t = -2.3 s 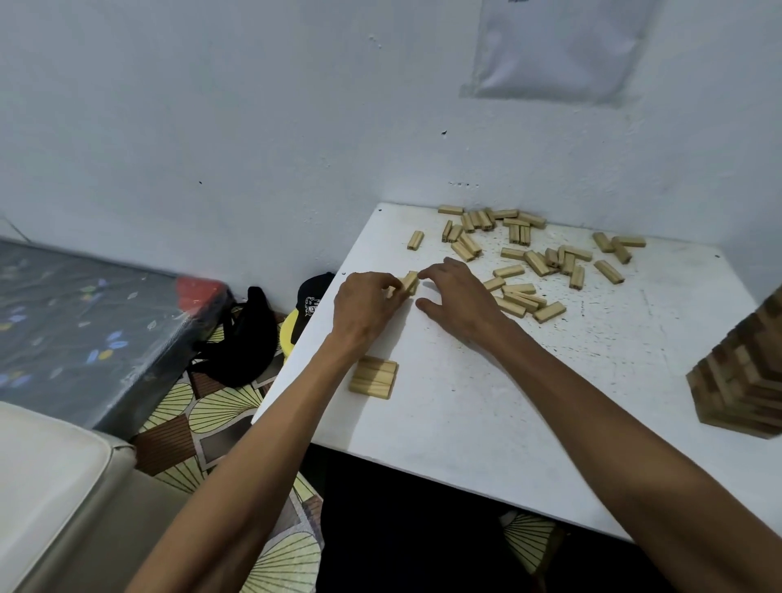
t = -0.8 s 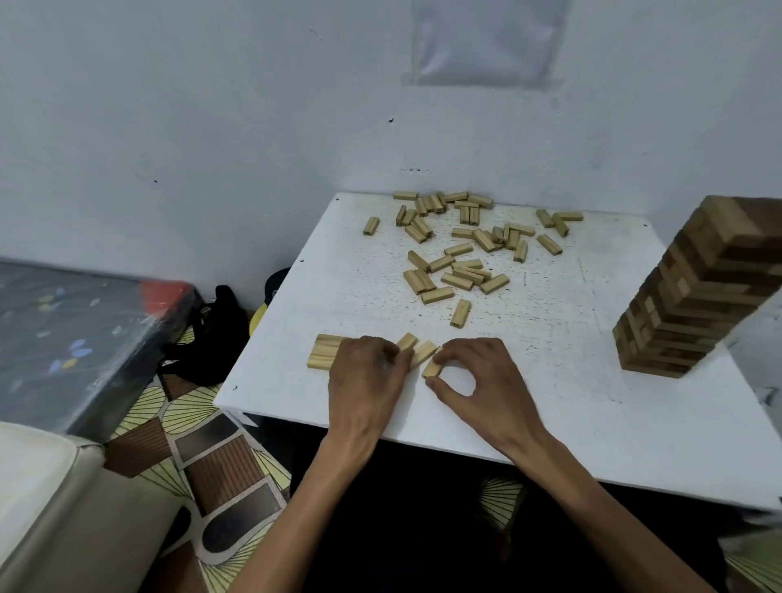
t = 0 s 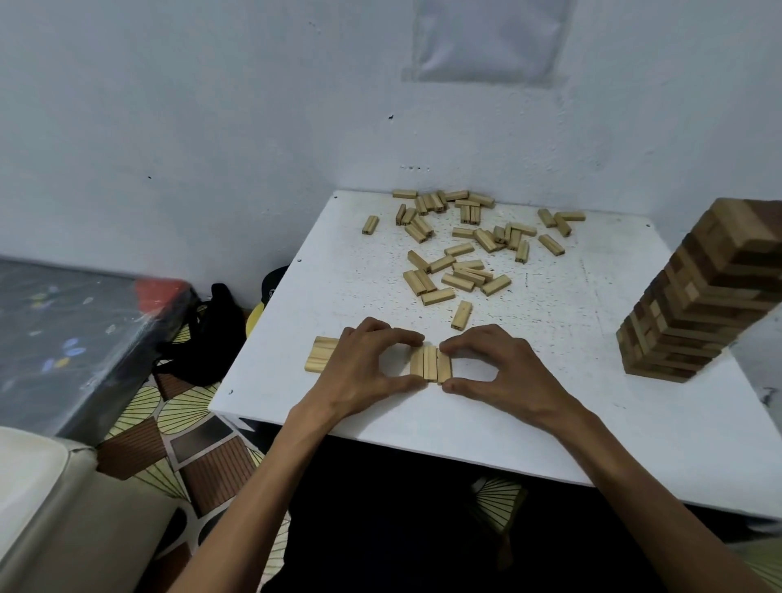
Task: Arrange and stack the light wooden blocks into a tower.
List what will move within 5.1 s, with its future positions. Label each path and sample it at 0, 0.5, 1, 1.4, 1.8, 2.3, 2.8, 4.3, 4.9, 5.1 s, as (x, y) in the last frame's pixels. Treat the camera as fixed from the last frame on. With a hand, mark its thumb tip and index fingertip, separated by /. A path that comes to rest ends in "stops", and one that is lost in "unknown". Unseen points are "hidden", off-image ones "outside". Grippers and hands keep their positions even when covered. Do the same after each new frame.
set of three light wooden blocks: (429, 363) (433, 363) (433, 363) (360, 355) (322, 348) stops
left hand: (426, 378)/(422, 335) (431, 381)/(429, 357) (435, 380)/(431, 354) (354, 373)/(357, 319) (317, 364)/(314, 309) (317, 367)/(314, 313) stops
right hand: (448, 387)/(443, 349) (443, 386)/(443, 359) (441, 383)/(440, 358) (368, 379)/(372, 342) (328, 368)/(333, 331) (330, 371)/(332, 332) (329, 370)/(332, 331) (334, 372)/(338, 324) stops

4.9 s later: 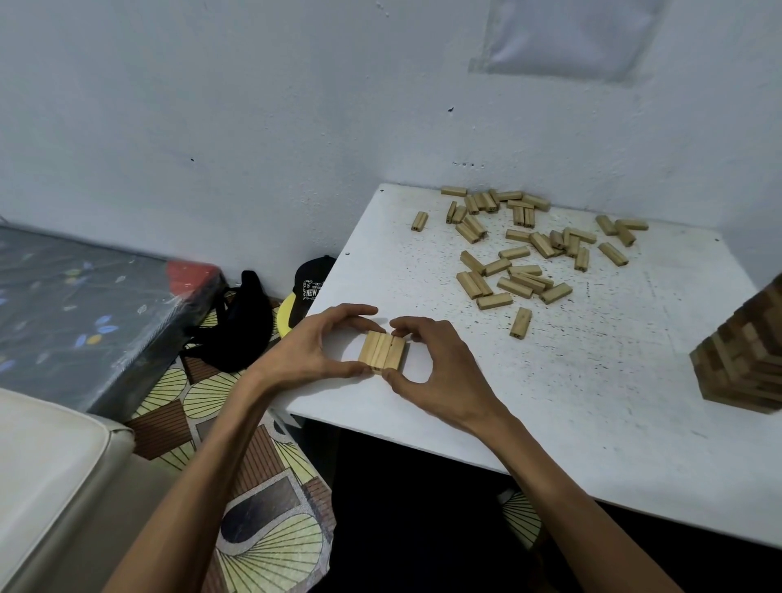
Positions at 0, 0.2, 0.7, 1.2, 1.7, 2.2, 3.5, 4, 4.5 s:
set of three light wooden blocks: (480, 290) (480, 290) (480, 290) (480, 290) (480, 290) (488, 290) (520, 385) stops
left hand: (366, 368)/(372, 311) (367, 369)/(373, 311) (371, 373)/(374, 311) (385, 318)/(390, 301) (466, 307)/(468, 286) (489, 279)/(484, 279) (505, 387)/(513, 368) (522, 407)/(508, 362) (515, 402)/(507, 362)
right hand: (389, 373)/(395, 324) (389, 373)/(395, 324) (387, 369)/(395, 323) (419, 340)/(421, 311) (497, 322)/(499, 291) (507, 300)/(500, 296) (554, 408)/(548, 400) (533, 407)/(528, 356) (535, 406)/(529, 368)

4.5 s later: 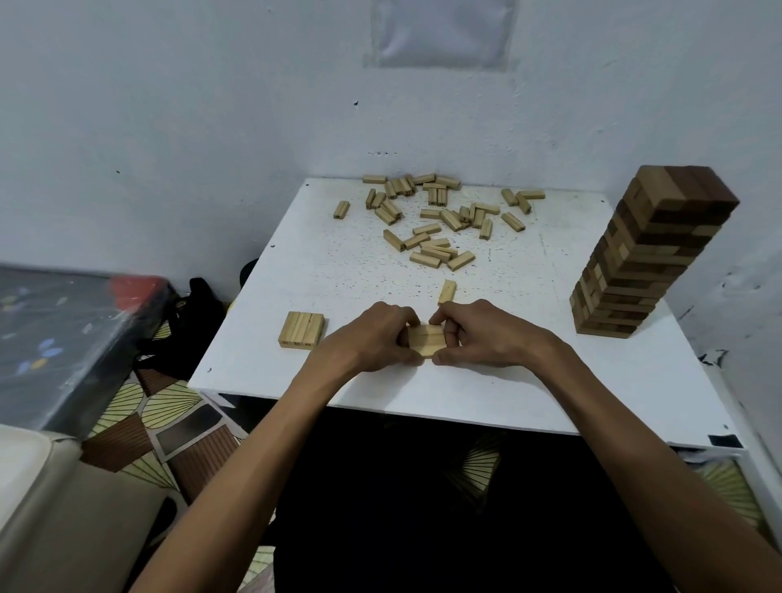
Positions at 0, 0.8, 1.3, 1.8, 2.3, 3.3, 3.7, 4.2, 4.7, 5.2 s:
set of three light wooden blocks: (425, 340) (425, 341) (426, 342) (426, 341) (427, 344) (297, 320) stops
left hand: (420, 356)/(416, 324) (417, 357)/(416, 316) (417, 356)/(415, 324) (420, 357)/(419, 318) (418, 360)/(416, 341) (283, 337)/(294, 310) (279, 340)/(286, 316) (281, 341)/(289, 316) (284, 342)/(291, 317) (286, 341)/(294, 311)
right hand: (435, 357)/(432, 327) (435, 359)/(434, 328) (434, 359)/(433, 327) (434, 359)/(434, 327) (439, 363)/(434, 336) (302, 342)/(307, 314) (298, 345)/(299, 319) (303, 344)/(304, 318) stops

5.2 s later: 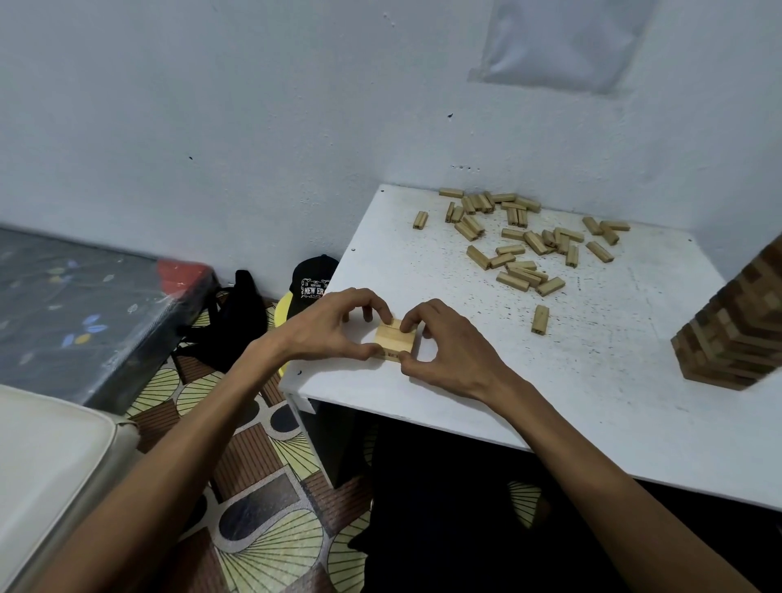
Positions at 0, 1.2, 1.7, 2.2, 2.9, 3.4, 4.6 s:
left hand: (378, 352)/(390, 321) (375, 350)/(383, 305) (376, 351)/(385, 307) (381, 351)/(388, 310) (381, 351)/(389, 312) (379, 357)/(390, 311) (407, 325)/(412, 298)
right hand: (402, 359)/(405, 330) (403, 361)/(410, 312) (402, 362)/(407, 308) (395, 358)/(403, 315) (397, 357)/(402, 314) (397, 357)/(403, 316) (440, 339)/(447, 295)

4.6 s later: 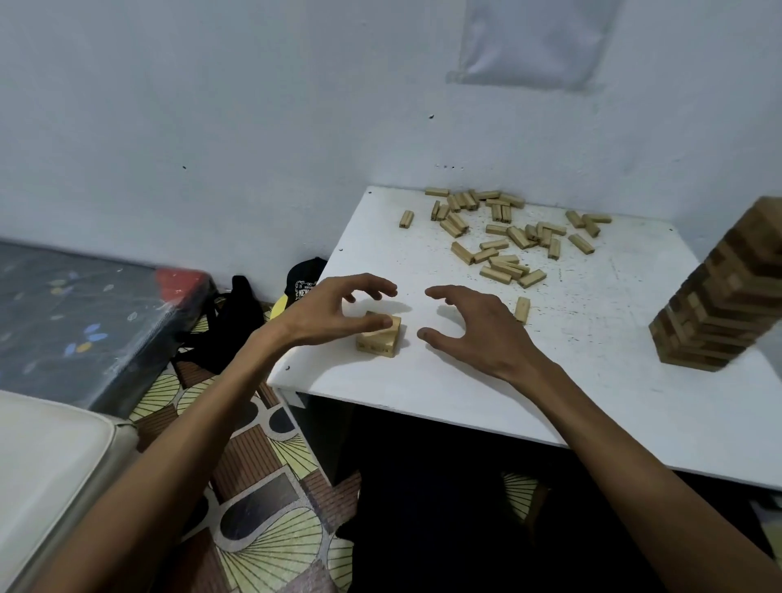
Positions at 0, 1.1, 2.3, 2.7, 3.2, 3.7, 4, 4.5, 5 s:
set of three light wooden blocks: hidden (519, 290) (528, 337) (523, 335) (523, 334) (523, 335) (523, 335) (527, 332) (450, 320)
left hand: (389, 318)/(394, 292) (493, 276)/(511, 262) (523, 319)/(510, 327) (500, 333)/(502, 324) (515, 352)/(516, 312) (521, 350)/(520, 315) (522, 351)/(518, 325) (525, 345)/(523, 322) (445, 334)/(450, 311)
right hand: (421, 331)/(428, 289) (525, 314)/(524, 293) (534, 358)/(536, 340) (527, 360)/(531, 332) (534, 356)/(533, 322) (532, 354)/(531, 321) (529, 356)/(531, 330) (534, 352)/(536, 327) (454, 339)/(458, 318)

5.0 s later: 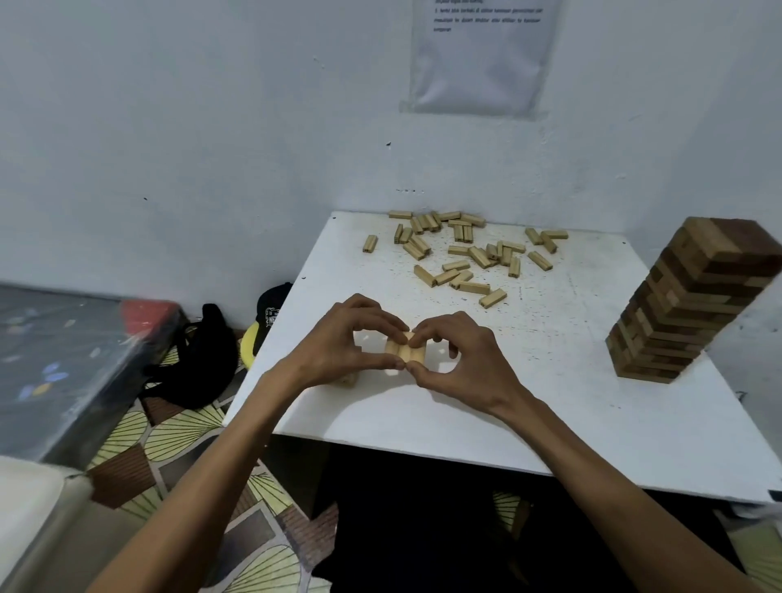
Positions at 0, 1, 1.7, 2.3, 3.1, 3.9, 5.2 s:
set of three light wooden blocks: (406, 348) (334, 354) stops
left hand: (402, 363)/(406, 339) (328, 371)/(334, 332) (331, 372)/(338, 330) (319, 359)/(329, 323) (320, 370)/(329, 332) (312, 335)/(331, 318) (441, 278)/(425, 259)
right hand: (411, 367)/(414, 346) (338, 378)/(344, 338) (341, 379)/(348, 339) (348, 375)/(355, 331) (340, 375)/(349, 338) (351, 354)/(359, 326) (495, 306)/(481, 275)

